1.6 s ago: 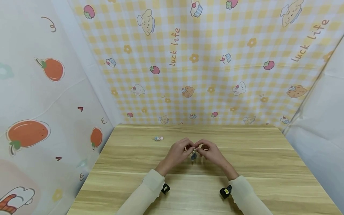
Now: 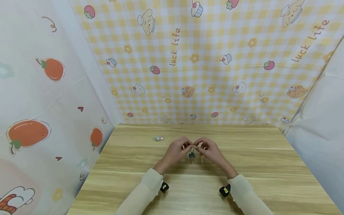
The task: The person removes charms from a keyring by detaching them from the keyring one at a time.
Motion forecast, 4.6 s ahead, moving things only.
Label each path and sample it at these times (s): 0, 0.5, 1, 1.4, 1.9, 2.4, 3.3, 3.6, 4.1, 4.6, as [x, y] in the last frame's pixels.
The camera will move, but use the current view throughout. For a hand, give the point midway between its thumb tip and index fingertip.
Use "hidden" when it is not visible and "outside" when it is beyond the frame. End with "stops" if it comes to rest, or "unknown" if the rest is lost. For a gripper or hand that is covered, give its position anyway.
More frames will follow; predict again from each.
green charm with clasp: [193, 155] [196, 156] [195, 155] [193, 155] [194, 155] [196, 153] [198, 147] [201, 145] [207, 142] [211, 140]
right hand: [193, 147] [193, 148] [193, 148] [193, 146] [193, 148] [196, 146] [200, 142] [203, 140] [210, 137] [215, 134]

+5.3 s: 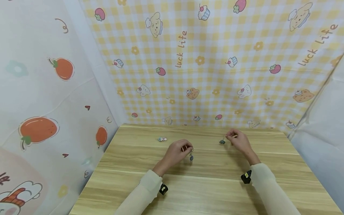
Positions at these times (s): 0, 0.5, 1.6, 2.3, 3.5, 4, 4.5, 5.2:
green charm with clasp: [222, 142] [224, 140] [229, 141] stops
blue charm: [191, 158] [191, 158] [190, 157] [189, 153] [192, 150] [193, 148] [194, 149] [197, 147]
gold keyring: [192, 150] [192, 150] [191, 148] [190, 145] [192, 141] stops
left hand: [191, 150] [191, 150] [190, 148] [189, 146] [191, 141] stops
right hand: [226, 137] [230, 136] [239, 140] [239, 141] [201, 138] [193, 141] [193, 143] [196, 140]

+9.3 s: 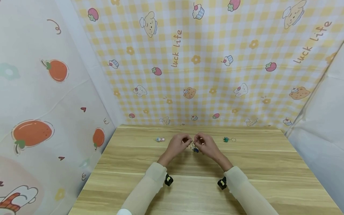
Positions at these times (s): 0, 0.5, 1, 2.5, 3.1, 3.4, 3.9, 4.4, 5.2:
blue charm: [196, 150] [192, 147] [192, 148] [194, 148] [195, 147] [194, 147] [191, 145] [194, 146] [195, 147]

